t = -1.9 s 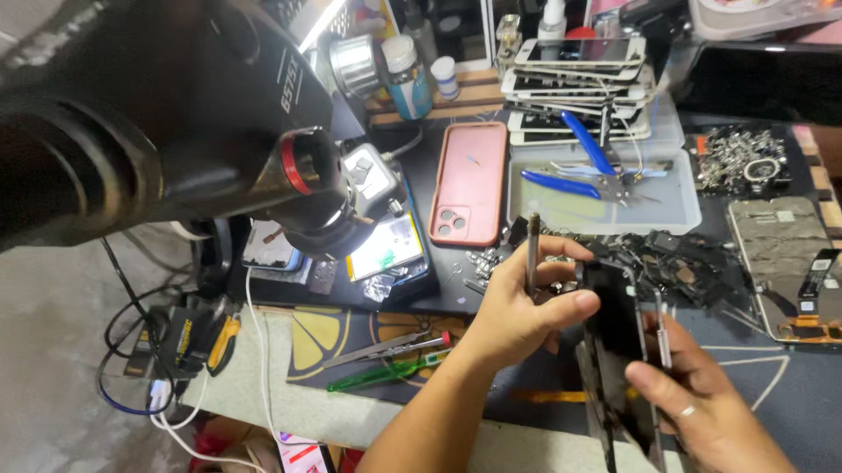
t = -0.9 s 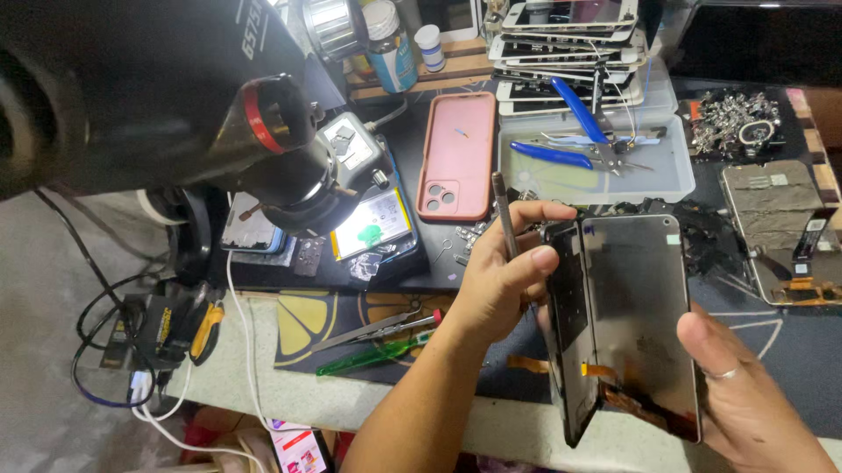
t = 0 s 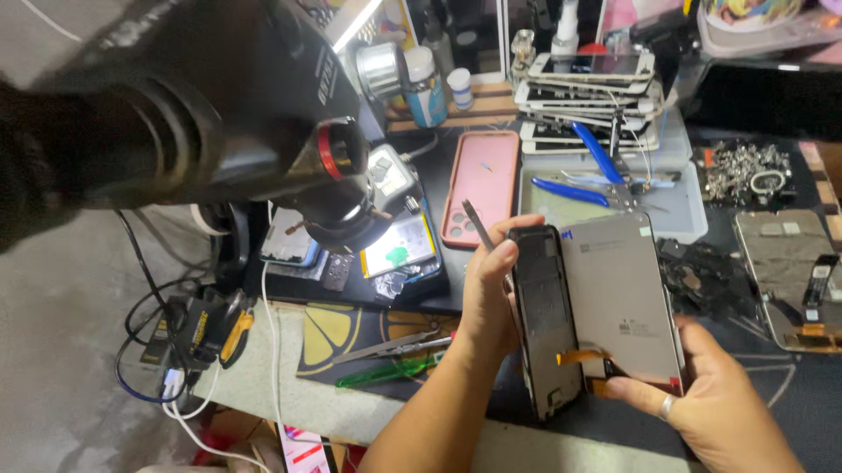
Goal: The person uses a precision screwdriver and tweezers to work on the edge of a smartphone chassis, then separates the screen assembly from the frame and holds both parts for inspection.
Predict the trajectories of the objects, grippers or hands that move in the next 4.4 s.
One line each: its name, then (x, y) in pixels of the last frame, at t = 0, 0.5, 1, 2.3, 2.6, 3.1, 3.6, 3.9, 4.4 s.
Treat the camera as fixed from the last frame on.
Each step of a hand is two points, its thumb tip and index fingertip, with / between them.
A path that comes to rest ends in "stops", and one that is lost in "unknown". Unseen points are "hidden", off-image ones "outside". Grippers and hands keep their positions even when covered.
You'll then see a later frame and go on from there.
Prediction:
metal precision screwdriver: (485, 242) (486, 245) (485, 244) (488, 249) (494, 253) stops
silver tweezers: hidden hidden hidden (588, 388) (580, 388) (594, 382) (620, 369) (608, 382) (621, 375)
left hand: (511, 243)/(533, 220) (509, 251)/(536, 225) (505, 247)/(533, 224) (506, 247)/(531, 224) (520, 256)/(538, 229) (536, 264)/(547, 236) (533, 264)/(542, 236) stops
right hand: (618, 389)/(638, 330) (616, 379)/(632, 321) (620, 371)/(631, 309) (598, 394)/(586, 357) (597, 389)/(573, 354) (601, 400)/(597, 367) (616, 382)/(621, 357) (603, 396)/(586, 364) (612, 386)/(619, 358)

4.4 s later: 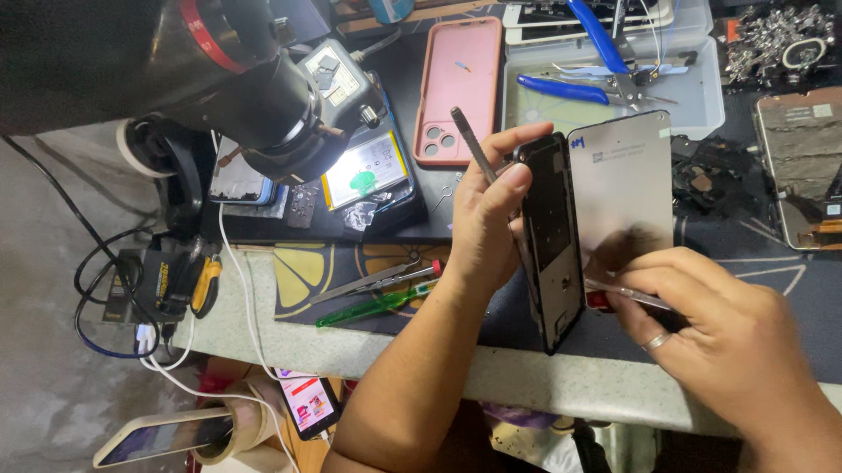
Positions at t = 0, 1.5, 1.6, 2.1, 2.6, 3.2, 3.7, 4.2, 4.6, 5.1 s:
black smartphone chassis frame: (551, 240) (550, 245) (551, 243) (592, 203) (630, 154) (630, 151) (627, 152) (630, 148) (636, 146) (648, 148)
phone screen assembly with orange flex cable: (622, 206) (658, 238) (660, 236) (704, 206) (756, 181) (747, 181) (746, 183) (747, 186) (758, 186) (780, 189)
metal precision screwdriver: (484, 164) (477, 150) (473, 149) (515, 161) (547, 179) (543, 177) (538, 185) (539, 183) stops
silver tweezers: (631, 294) (714, 260) (725, 252) (784, 222) (834, 215) (821, 219) (816, 226) (822, 221) (833, 222) outside
left hand: (523, 170)/(539, 134) (491, 150)/(557, 118) (490, 148)/(554, 119) (563, 171)/(574, 150) (613, 223)/(606, 162) (604, 226)/(604, 157) (598, 228)/(600, 152) (601, 227)/(606, 158) (603, 225)/(608, 146) (609, 236)/(615, 154)
right hand: (621, 307)/(630, 276) (643, 310)/(650, 259) (652, 303)/(657, 265) (699, 259)/(695, 223) (723, 244)/(731, 215) (699, 245)/(718, 203) (698, 245)/(717, 212) (695, 247)/(713, 213) (699, 246)/(720, 212) (714, 261)/(741, 229)

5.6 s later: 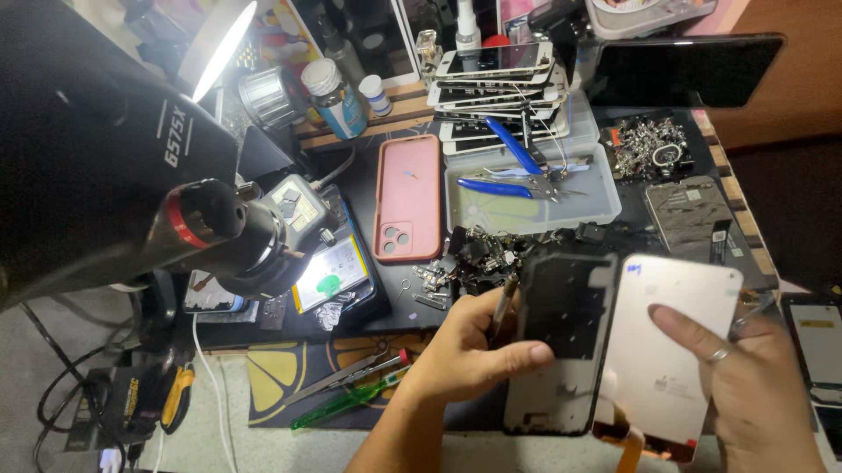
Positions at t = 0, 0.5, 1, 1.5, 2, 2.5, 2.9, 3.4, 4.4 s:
black smartphone chassis frame: (562, 344) (522, 372) (520, 374) (516, 374) (521, 382) (508, 383) (527, 408) (553, 439) (578, 432)
phone screen assembly with orange flex cable: (667, 357) (624, 374) (618, 376) (610, 375) (619, 378) (591, 374) (609, 394) (612, 392) (568, 362)
metal precision screwdriver: (501, 311) (463, 289) (461, 284) (460, 282) (468, 281) (484, 274) (506, 302) (524, 341) (322, 355)
silver tweezers: (750, 313) (685, 336) (679, 338) (672, 335) (670, 330) (629, 322) (644, 341) (626, 341) (577, 332)
left hand: (550, 351)/(553, 314) (517, 302)/(524, 281) (510, 296)/(518, 280) (507, 293)/(513, 281) (511, 310)/(509, 292) (500, 314)/(491, 299) (507, 338)/(496, 320) (494, 364)/(491, 355) (320, 365)/(317, 349)
right hand: (662, 317)/(660, 310) (618, 335)/(623, 341) (610, 322)/(613, 330) (604, 327)/(602, 325) (606, 335)/(610, 340) (577, 340)/(581, 338) (598, 360)/(603, 355) (597, 370)/(610, 349) (558, 342)/(545, 314)

